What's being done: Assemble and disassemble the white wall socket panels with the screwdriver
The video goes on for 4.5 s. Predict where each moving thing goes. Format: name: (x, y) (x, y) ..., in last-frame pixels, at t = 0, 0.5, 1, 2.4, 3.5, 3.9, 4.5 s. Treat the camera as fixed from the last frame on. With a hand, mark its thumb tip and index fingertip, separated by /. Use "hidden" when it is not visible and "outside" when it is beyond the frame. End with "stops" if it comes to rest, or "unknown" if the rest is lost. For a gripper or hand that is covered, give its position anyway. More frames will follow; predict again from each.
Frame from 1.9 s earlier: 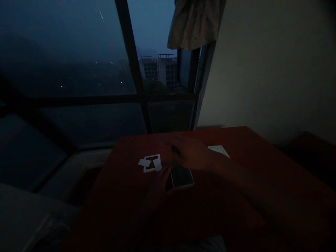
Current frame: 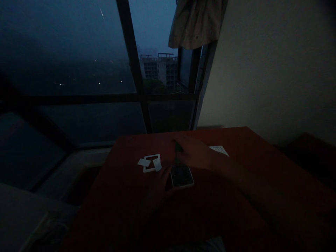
green-handled screwdriver: (178, 153) (175, 156) (176, 155) (177, 157) (178, 156) (183, 155) (194, 161)
left hand: (176, 187)/(173, 167) (177, 187)/(173, 166) (177, 187)/(173, 166) (177, 187)/(172, 167) (177, 187)/(173, 167) (176, 188)/(173, 167) (171, 182)/(169, 166)
right hand: (177, 152)/(169, 141) (175, 157)/(168, 149) (174, 157)/(171, 148) (175, 158)/(173, 151) (171, 155)/(179, 154) (178, 152)/(185, 152) (198, 161)/(192, 162)

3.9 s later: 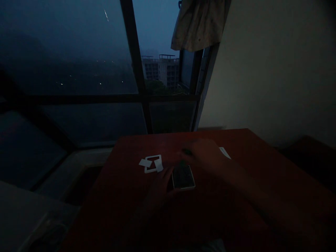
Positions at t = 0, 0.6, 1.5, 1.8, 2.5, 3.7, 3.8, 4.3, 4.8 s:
green-handled screwdriver: (185, 155) (195, 162) (195, 161) (196, 166) (192, 170) stops
white rocker plate: (159, 165) (159, 165) (171, 169) (188, 175) stops
left hand: (177, 189)/(174, 168) (172, 183)/(170, 167) (170, 177)/(170, 161) (186, 188)/(189, 167) (182, 180)/(181, 165) (185, 186)/(184, 168) stops
right hand: (180, 153)/(187, 153) (199, 162)/(193, 163) (199, 167)/(196, 161) (196, 173)/(195, 169) (189, 174)/(188, 165) (189, 175)/(186, 168) stops

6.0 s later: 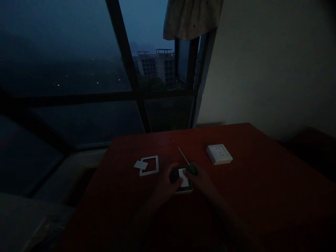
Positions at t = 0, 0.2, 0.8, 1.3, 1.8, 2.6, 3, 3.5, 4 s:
green-handled screwdriver: (189, 165) (189, 165) (190, 168) (196, 166) (196, 167) (196, 168) (196, 167) (196, 167) (195, 164)
white rocker plate: (141, 165) (141, 165) (141, 165) (142, 164) (143, 164) (173, 176) (175, 177) stops
left hand: (181, 180)/(179, 165) (181, 180)/(179, 165) (181, 179)/(178, 164) (152, 165)/(150, 155) (141, 169)/(143, 161) (170, 175)/(171, 175) (172, 179)/(171, 181) (172, 178)/(172, 182) (173, 174)/(173, 166)
right hand: (185, 171)/(186, 170) (185, 170)/(187, 169) (186, 173)/(185, 168) (193, 169)/(190, 171) (192, 170)/(189, 170) (192, 171)/(193, 176) (192, 171)/(193, 177) (192, 172)/(193, 177) (190, 168)/(191, 170)

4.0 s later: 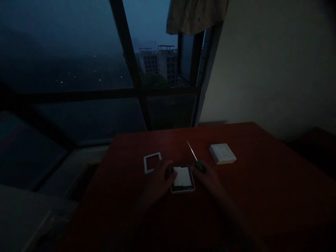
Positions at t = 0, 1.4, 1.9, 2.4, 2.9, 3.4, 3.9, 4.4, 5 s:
green-handled screwdriver: (197, 162) (186, 164) (185, 164) (183, 164) (184, 165) (184, 166) (192, 165) (196, 165) (196, 166)
left hand: (175, 172)/(175, 165) (177, 174)/(178, 166) (176, 175)/(176, 166) (176, 176)/(176, 166) (178, 181)/(177, 166) (178, 181)/(176, 166) (175, 176)/(173, 164) (153, 165)/(149, 154) (156, 167)/(152, 153)
right hand: (192, 167)/(193, 168) (182, 170)/(185, 168) (181, 170)/(186, 168) (180, 170)/(185, 166) (181, 172)/(184, 166) (180, 175)/(183, 167) (190, 168)/(189, 167) (193, 169)/(191, 168) (194, 169)/(191, 167)

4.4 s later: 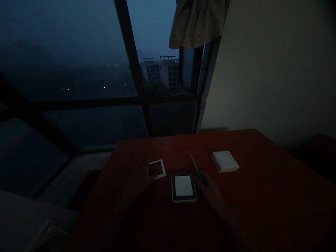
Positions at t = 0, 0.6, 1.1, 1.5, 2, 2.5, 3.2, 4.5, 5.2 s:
green-handled screwdriver: (198, 173) (199, 173) (198, 174) (198, 174) (195, 175) (195, 177) (194, 178) (229, 183) (231, 188)
square switch base with dark interior: (184, 188) (184, 188) (184, 188) (184, 188) (184, 189) (184, 189) (183, 189) (209, 164) (209, 163)
white rocker plate: (188, 185) (188, 185) (188, 185) (188, 185) (188, 185) (188, 186) (188, 186) (213, 161) (213, 159)
white rocker plate: (180, 186) (180, 186) (180, 186) (180, 186) (180, 186) (179, 186) (179, 186) (205, 163) (205, 161)
white square cover frame: (156, 169) (156, 168) (178, 178) (184, 187) (184, 187) (183, 187) (184, 187) (209, 163) (209, 161)
left hand: (155, 172)/(151, 160) (158, 175)/(154, 159) (180, 193)/(179, 168) (187, 206)/(186, 177) (187, 205)/(184, 174) (180, 201)/(174, 173) (180, 207)/(174, 174) (208, 176)/(205, 156) (208, 174)/(205, 154)
right hand: (196, 176)/(194, 175) (196, 177)/(194, 175) (196, 177)/(194, 174) (196, 177)/(194, 175) (192, 181)/(193, 175) (192, 182)/(192, 174) (193, 183)/(190, 175) (229, 190)/(226, 183) (239, 191)/(231, 186)

